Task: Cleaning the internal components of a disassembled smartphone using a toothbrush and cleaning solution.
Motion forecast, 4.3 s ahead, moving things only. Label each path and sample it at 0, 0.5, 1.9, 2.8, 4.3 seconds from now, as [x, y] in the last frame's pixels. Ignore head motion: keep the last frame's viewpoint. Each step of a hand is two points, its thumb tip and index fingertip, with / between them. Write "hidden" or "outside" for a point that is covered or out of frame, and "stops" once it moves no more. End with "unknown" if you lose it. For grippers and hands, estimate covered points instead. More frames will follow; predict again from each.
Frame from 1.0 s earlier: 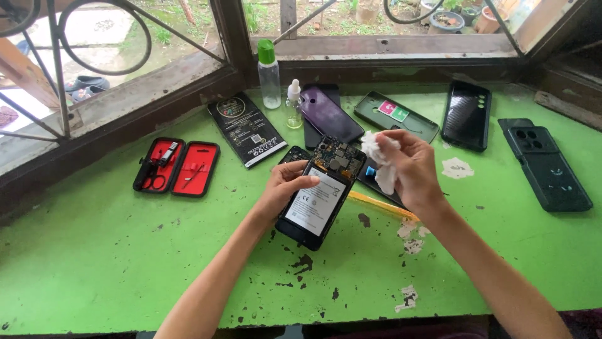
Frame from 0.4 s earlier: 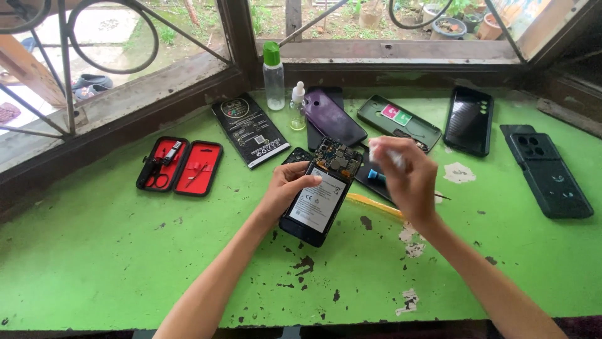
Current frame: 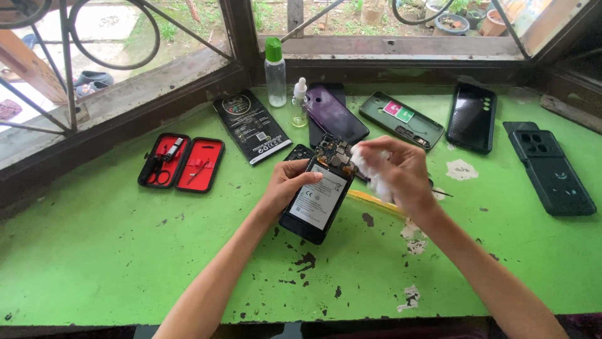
crumpled white tissue: [371, 169] [373, 171] [351, 171] [366, 156] [352, 160]
left hand: [320, 175]/[323, 169] [322, 180]/[323, 174] [329, 182]/[330, 176] [330, 186]/[334, 177] [331, 188]/[335, 183]
right hand: [359, 159]/[358, 152] [361, 161]/[359, 158] [349, 172]/[344, 170] [363, 157]/[359, 153] [349, 164]/[343, 164]

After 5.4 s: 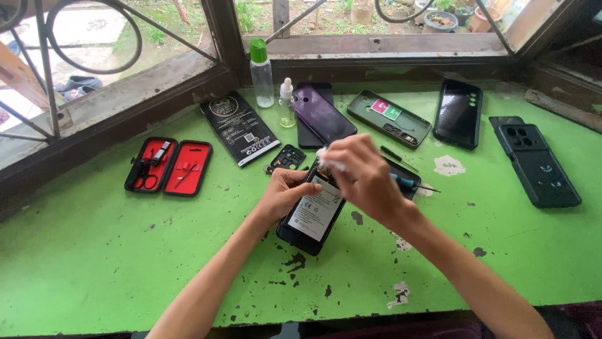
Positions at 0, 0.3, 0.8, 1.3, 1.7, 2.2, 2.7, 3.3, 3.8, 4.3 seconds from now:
opened smartphone with exposed battery: [317, 202] [318, 203] [320, 207] [319, 207] [325, 208] [298, 180] stops
crumpled white tissue: [330, 160] [321, 169] [340, 153] [325, 166] [357, 156] [421, 146] [450, 158] [435, 153] [447, 169] [447, 169]
left hand: [322, 188]/[326, 183] [323, 189]/[327, 182] [323, 193]/[326, 187] [325, 194]/[328, 189] [326, 201]/[329, 195] [293, 170]/[294, 156] [276, 169]/[274, 149] [283, 158]/[281, 149] [288, 157]/[284, 147] [282, 152]/[280, 148]
right hand: [327, 164]/[320, 164] [322, 166]/[316, 168] [338, 153]/[332, 151] [329, 162]/[320, 163] [347, 154]/[335, 151] [411, 151]/[408, 144] [430, 155]/[421, 153] [423, 150]/[427, 146] [337, 184]/[341, 186] [335, 185]/[338, 185]

